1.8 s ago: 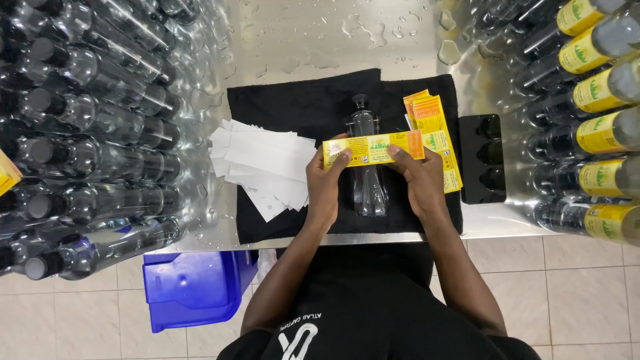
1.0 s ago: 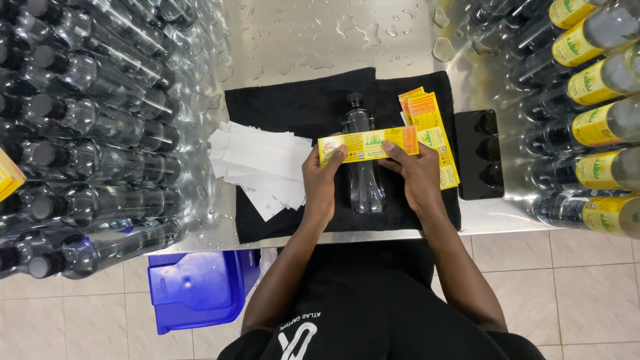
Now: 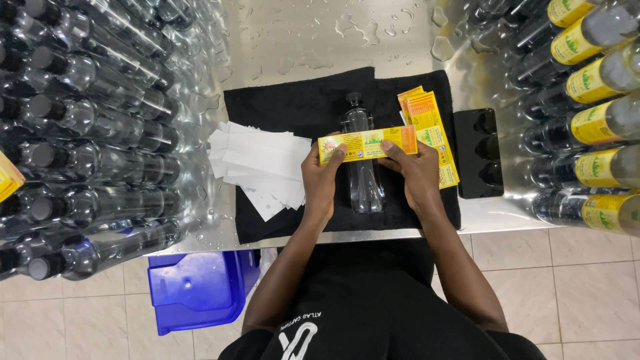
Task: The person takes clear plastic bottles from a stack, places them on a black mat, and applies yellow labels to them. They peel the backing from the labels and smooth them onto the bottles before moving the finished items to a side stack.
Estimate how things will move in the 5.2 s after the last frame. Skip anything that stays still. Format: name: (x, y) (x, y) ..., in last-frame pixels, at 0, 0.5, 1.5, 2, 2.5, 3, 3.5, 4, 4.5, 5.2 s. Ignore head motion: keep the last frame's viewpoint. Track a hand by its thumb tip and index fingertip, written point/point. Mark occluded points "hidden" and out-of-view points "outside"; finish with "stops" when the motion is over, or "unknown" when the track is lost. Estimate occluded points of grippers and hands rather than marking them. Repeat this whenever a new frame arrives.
clear plastic bottle with black cap: (362, 158) (362, 158) (365, 160) (391, 173) (394, 160) (353, 196) (354, 207) (351, 201) (368, 200) (361, 190)
yellow label: (367, 145) (366, 144) (366, 157) (389, 197) (392, 191) (362, 202) (364, 213) (351, 206) (374, 205) (365, 200)
left hand: (348, 147)/(339, 136) (353, 142)/(339, 133) (349, 155)/(331, 132) (348, 182)/(333, 148) (364, 211)/(361, 186) (310, 210)/(329, 155) (308, 224)/(328, 150) (297, 192)/(342, 146) (386, 221)/(364, 168) (391, 207)/(368, 156)
right hand: (384, 143)/(386, 141) (382, 146)/(386, 140) (386, 176)/(392, 151) (375, 223)/(365, 186) (368, 207)/(390, 178) (356, 217)/(384, 181) (356, 234)/(379, 195) (346, 254)/(356, 202) (374, 237)/(361, 205) (355, 236)/(373, 212)

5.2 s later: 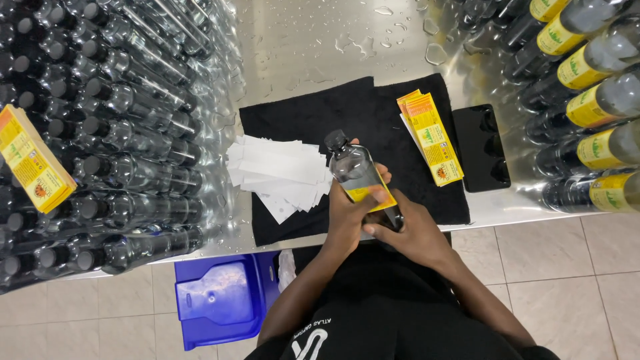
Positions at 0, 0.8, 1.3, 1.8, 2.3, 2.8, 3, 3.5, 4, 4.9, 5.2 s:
clear plastic bottle with black cap: (364, 185) (366, 183) (373, 177) (376, 178) (397, 184) (461, 123) (502, 36) outside (519, 6) stops
yellow label: (368, 194) (373, 189) (378, 182) (381, 182) (403, 194) (452, 132) (495, 48) (510, 11) stops
left hand: (389, 195)/(367, 153) (380, 188)/(357, 140) (405, 192)/(379, 156) (411, 188)/(389, 164) (405, 195)/(373, 152) (423, 206)/(381, 146) (386, 204)/(353, 161) (354, 199)/(330, 168) (359, 199)/(343, 172) (386, 209)/(387, 193) (383, 206)/(386, 189)
right hand: (361, 229)/(378, 208) (362, 223)/(390, 189) (370, 217)/(396, 186) (377, 211)/(403, 182) (377, 219)/(407, 185) (429, 141)/(459, 122) (469, 67)/(501, 52) (480, 43)/(499, 52) (487, 45)/(493, 63) (471, 118)/(506, 104) (465, 152)/(488, 131)

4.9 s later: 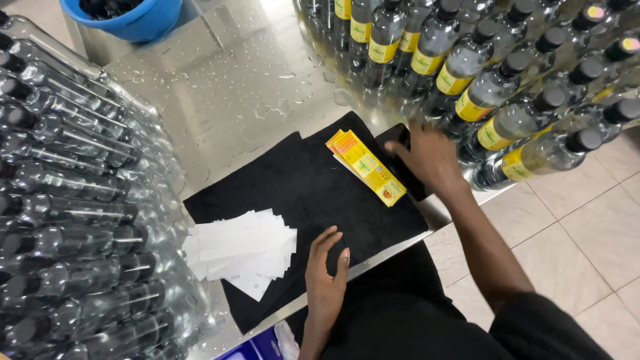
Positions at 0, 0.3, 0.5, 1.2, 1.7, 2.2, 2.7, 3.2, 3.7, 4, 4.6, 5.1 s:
clear plastic bottle with black cap: hidden hidden hidden hidden hidden hidden hidden hidden hidden (78, 136) (242, 200) (301, 217)
pile of white backing papers: (242, 249) (242, 249) (242, 249) (232, 246) (227, 251) (227, 253) (220, 260) stops
black smartphone: (405, 162) (405, 162) (405, 162) (405, 162) (405, 162) (404, 161) (386, 168) stops
left hand: (345, 249)/(341, 232) (343, 245)/(340, 229) (315, 238)/(309, 222) (298, 230)/(277, 205) (290, 238)/(268, 214) (286, 248)/(265, 223) (254, 272)/(240, 254) (128, 191)/(110, 187) (99, 132)/(54, 151) (106, 133)/(53, 152) (262, 203)/(213, 190) (315, 218)/(274, 200)
right hand: (386, 141)/(409, 120) (393, 171)/(404, 147) (361, 220)/(361, 203) (321, 269)/(319, 262) (328, 254)/(321, 236) (394, 179)/(421, 149) (386, 187)/(401, 154) (362, 212)/(362, 196) (376, 220)/(372, 206) (371, 229)/(366, 216) (328, 240)/(323, 217) (315, 234)/(317, 196)

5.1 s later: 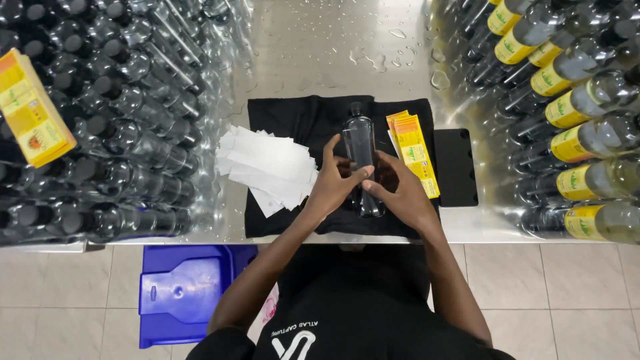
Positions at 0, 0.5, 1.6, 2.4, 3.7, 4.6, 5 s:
clear plastic bottle with black cap: (362, 160) (359, 162) (352, 162) stops
left hand: (370, 169)/(336, 137) (357, 166)/(342, 151) (343, 172)/(325, 151) (345, 181)/(326, 155) (409, 258)/(408, 195) (345, 201)/(346, 191) (353, 190)/(360, 185)
right hand: (363, 183)/(378, 154) (358, 177)/(372, 154) (351, 181)/(367, 161) (354, 179)/(367, 160) (384, 275)/(397, 187) (407, 183)/(416, 168) (431, 179)/(429, 166)

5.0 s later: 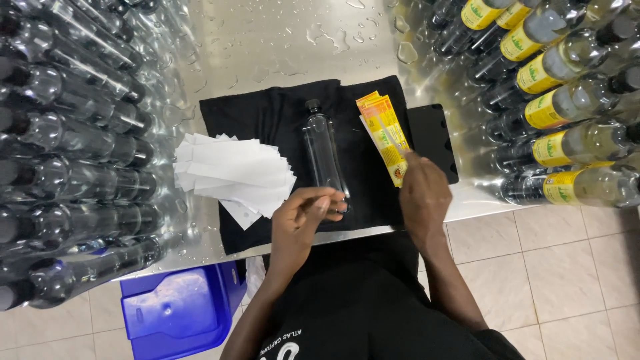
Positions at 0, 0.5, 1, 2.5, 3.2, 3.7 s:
yellow label: (394, 143) (353, 181) (363, 189) (359, 212) (361, 226) (327, 217)
left hand: (327, 199)/(334, 190) (327, 172)/(322, 156) (347, 187)/(345, 172) (353, 199)/(340, 168) (364, 235)/(371, 203) (305, 206)/(328, 198)
right hand: (407, 166)/(403, 153) (393, 185)/(394, 175) (351, 191)/(363, 164) (380, 196)/(377, 186) (368, 228)/(366, 222) (355, 218)/(352, 206)

